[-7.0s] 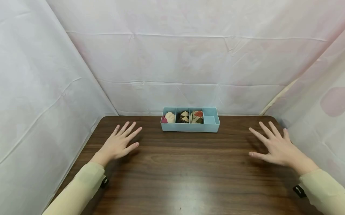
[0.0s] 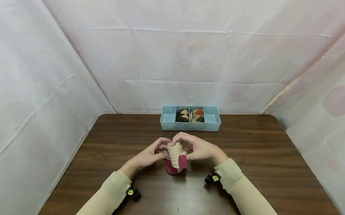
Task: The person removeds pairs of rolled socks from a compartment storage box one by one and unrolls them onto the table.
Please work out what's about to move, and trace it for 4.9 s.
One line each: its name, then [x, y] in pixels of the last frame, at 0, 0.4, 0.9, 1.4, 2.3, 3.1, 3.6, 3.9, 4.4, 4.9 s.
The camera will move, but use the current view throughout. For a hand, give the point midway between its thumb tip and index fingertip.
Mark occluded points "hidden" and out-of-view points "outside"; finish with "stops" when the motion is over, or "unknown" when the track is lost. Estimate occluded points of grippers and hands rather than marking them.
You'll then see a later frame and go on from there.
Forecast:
cream sock with purple stripes: [175, 158] [175, 159] [174, 159] [170, 159] [159, 163] [147, 166] stops
left hand: [169, 149] [167, 155] [166, 158] [161, 160] [149, 166] [139, 171] [137, 173] [135, 174] [136, 177] [134, 179]
right hand: [175, 154] [177, 151] [172, 155] [171, 151] [161, 157] [150, 155] [156, 146] [154, 152] [154, 151] [156, 140]

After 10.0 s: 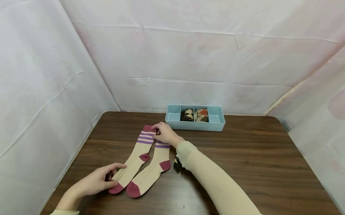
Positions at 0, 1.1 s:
left hand: [120, 177] [125, 164]

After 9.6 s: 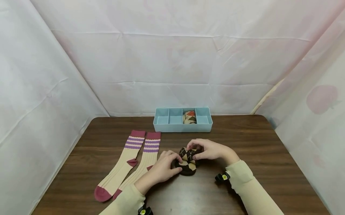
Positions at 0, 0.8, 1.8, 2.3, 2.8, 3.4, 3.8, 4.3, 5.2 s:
pair of dark brown argyle socks: [187, 162] [188, 161] [191, 164] [193, 166] [195, 165] [196, 166] stops
left hand: [181, 167] [182, 166] [185, 169] [187, 173] [189, 176] [190, 179] [190, 184] stops
right hand: [190, 154] [192, 155] [194, 148] [195, 151] [198, 144] [197, 147] [198, 143] [199, 147] [199, 143]

